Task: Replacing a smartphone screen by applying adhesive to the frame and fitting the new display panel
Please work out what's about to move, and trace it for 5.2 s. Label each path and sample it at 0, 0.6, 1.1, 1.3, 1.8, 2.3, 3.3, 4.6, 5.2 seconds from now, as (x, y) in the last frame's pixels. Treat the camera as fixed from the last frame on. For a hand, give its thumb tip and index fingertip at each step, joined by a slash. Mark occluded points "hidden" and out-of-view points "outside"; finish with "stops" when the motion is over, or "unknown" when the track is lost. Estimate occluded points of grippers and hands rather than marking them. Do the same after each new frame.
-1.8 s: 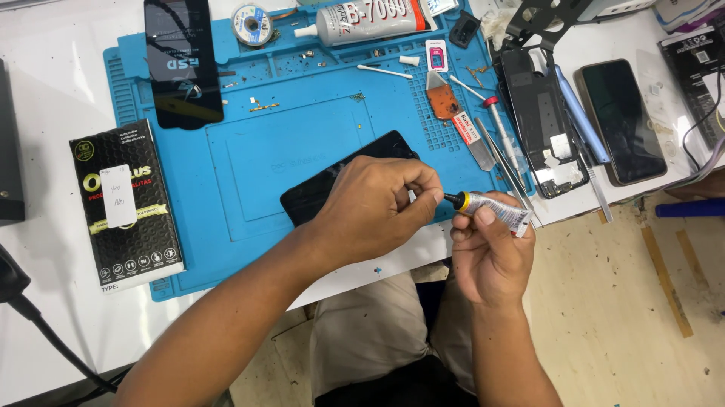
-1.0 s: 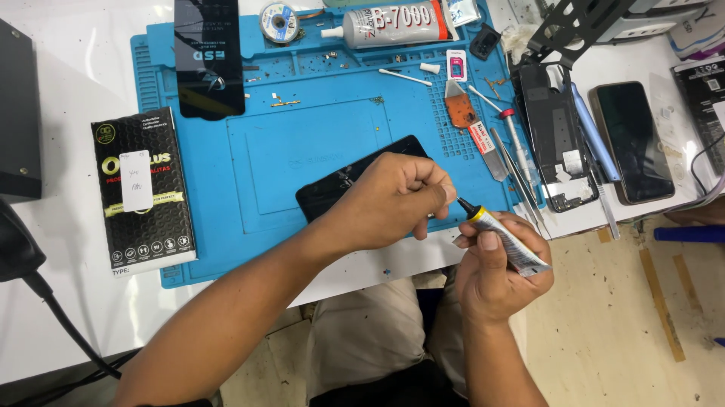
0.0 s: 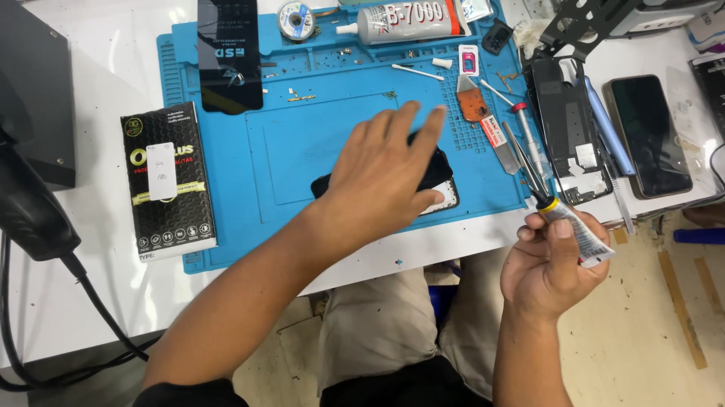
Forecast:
small silver glue tube with yellow collar and black nozzle: (574, 231) (526, 178) (518, 172) (518, 172) (521, 173) (525, 171) (516, 192) (408, 233) (396, 229)
black phone display panel: (431, 167) (429, 170) (432, 167) (431, 170) (422, 168) (425, 167) (405, 154) (329, 160) (334, 154)
left hand: (441, 200)/(439, 109) (422, 198)/(416, 124) (419, 197)/(418, 121) (418, 199)/(416, 122) (418, 208)/(400, 150) (415, 210)/(401, 151) (406, 203)/(401, 112) (351, 194)/(323, 154) (363, 193)/(329, 133)
right hand: (562, 222)/(568, 223) (517, 181)/(520, 169) (508, 177)/(509, 167) (509, 175)/(510, 166) (512, 178)/(515, 169) (518, 176)/(518, 166) (501, 190)/(511, 181) (373, 224)/(394, 246) (361, 222)/(376, 240)

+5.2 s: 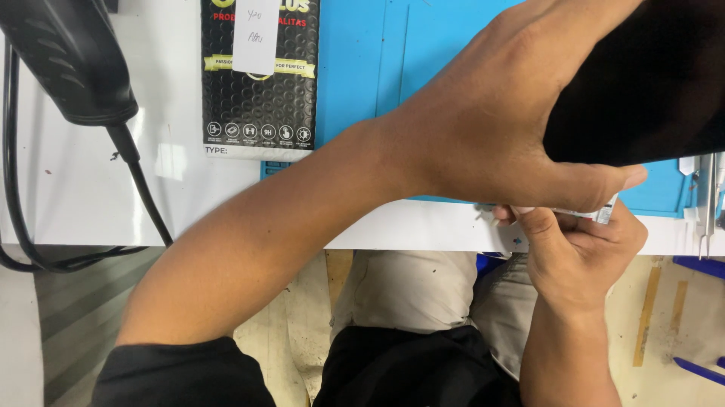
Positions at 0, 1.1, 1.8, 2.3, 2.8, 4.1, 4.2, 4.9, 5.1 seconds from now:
small silver glue tube with yellow collar and black nozzle: (572, 213) (573, 210) (597, 210) (606, 202) (611, 199) (611, 199) (614, 198) (626, 187) (630, 185)
black phone display panel: (651, 88) (661, 82) (662, 83) (663, 84) (663, 83) (676, 84) stops
left hand: (632, 165)/(653, 46) (624, 169)/outside (619, 166)/outside (613, 162)/outside (616, 174)/outside (618, 169)/outside (613, 177)/outside (626, 174)/outside (613, 171)/outside
right hand: (520, 187)/(524, 214) (523, 184)/(521, 215) (527, 190)/(523, 220) (530, 178)/(527, 225) (540, 188)/(529, 220) (539, 193)/(527, 223) (541, 188)/(533, 224) (557, 178)/(541, 222) (557, 178)/(540, 224)

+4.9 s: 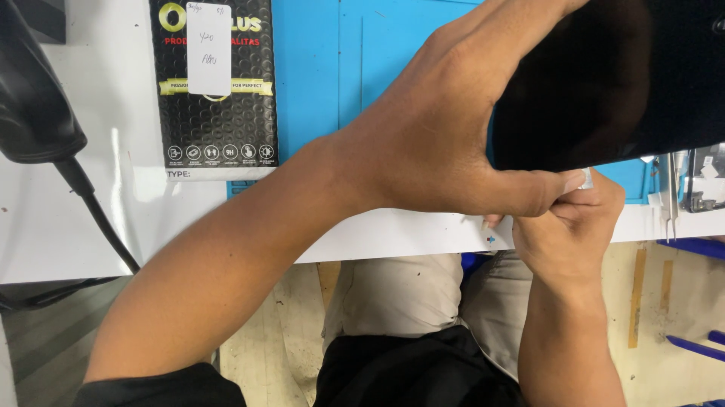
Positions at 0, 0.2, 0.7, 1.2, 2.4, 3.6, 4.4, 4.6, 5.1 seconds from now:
small silver glue tube with yellow collar and black nozzle: (581, 183) (584, 182) (585, 179) (584, 178) (586, 177) (597, 174) (595, 173) (596, 173) (602, 172)
left hand: (574, 172)/(590, 5) (564, 170)/outside (572, 168)/outside (561, 160)/(591, 0) (573, 170)/(600, 2) (579, 170)/(604, 10) (574, 172)/(606, 0) (565, 171)/outside (567, 172)/outside
right hand: (518, 178)/(506, 222) (517, 178)/(505, 225) (526, 185)/(521, 224) (536, 187)/(519, 225) (543, 167)/(537, 209) (565, 182)/(550, 210) (566, 170)/(562, 210) (566, 168)/(565, 212) (576, 167)/(580, 200)

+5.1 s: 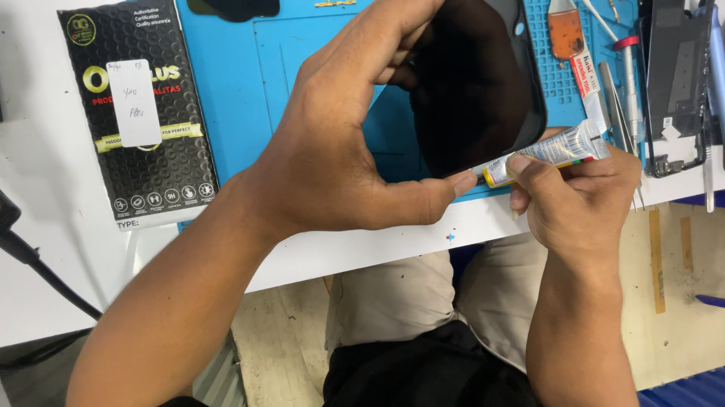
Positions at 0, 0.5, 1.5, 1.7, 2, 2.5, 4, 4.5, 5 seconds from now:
small silver glue tube with yellow collar and black nozzle: (542, 156) (549, 154) (574, 147) (576, 146) (582, 146) (595, 143) (618, 132) (618, 127) (616, 125)
right hand: (517, 154)/(525, 186) (525, 154)/(526, 162) (552, 150)/(551, 182) (555, 150)/(553, 175) (561, 150)/(561, 181) (572, 149)/(574, 187) (597, 138)/(588, 146) (597, 135)/(593, 157) (600, 135)/(591, 146)

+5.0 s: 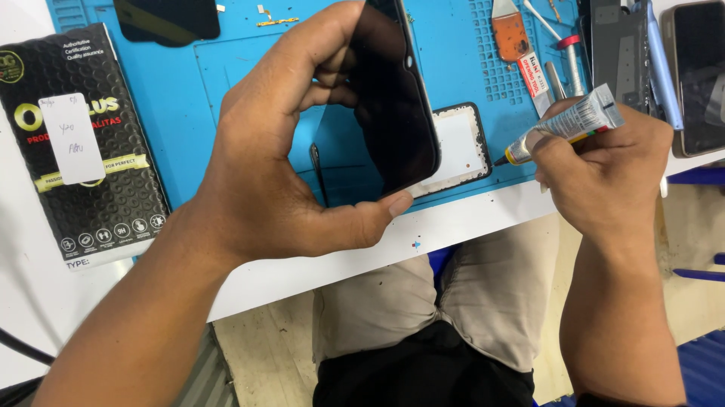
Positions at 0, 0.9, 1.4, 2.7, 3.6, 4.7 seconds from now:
small silver glue tube with yellow collar and black nozzle: (561, 127) (566, 123) (569, 121) (602, 159) (389, 162) (379, 158)
black phone display panel: (394, 99) (390, 100) (389, 99) (376, 106) (342, 101) (332, 110)
left hand: (399, 198)/(368, 15) (401, 194)/(381, 20) (401, 194)/(380, 20) (403, 207)/(355, 14) (396, 221)/(337, 24) (392, 226)/(331, 27)
right hand: (548, 136)/(540, 148) (548, 125)/(545, 163) (548, 122)/(545, 145) (584, 153)/(601, 143) (387, 161)/(390, 148) (378, 159)/(381, 145)

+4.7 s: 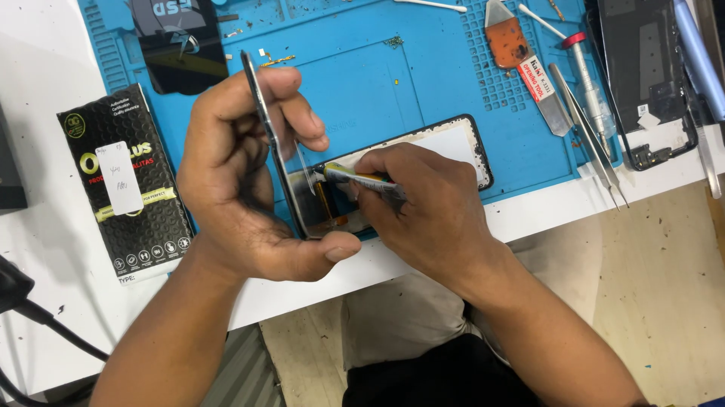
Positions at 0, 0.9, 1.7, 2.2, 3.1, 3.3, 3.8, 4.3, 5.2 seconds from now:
small silver glue tube with yellow collar and black nozzle: (362, 181) (367, 179) (383, 173) (395, 171) (422, 163) (429, 161) (444, 158) (457, 155) (484, 149)
black phone display panel: (283, 153) (284, 146) (290, 145) (291, 145) (295, 144) stops
right hand: (362, 182)/(363, 168) (374, 179)/(367, 170) (394, 176)/(382, 167) (404, 171)/(396, 168) (429, 162)/(424, 166) (430, 157)/(432, 158) (444, 157)/(445, 154) (454, 153)/(454, 152) (474, 147)/(478, 144)

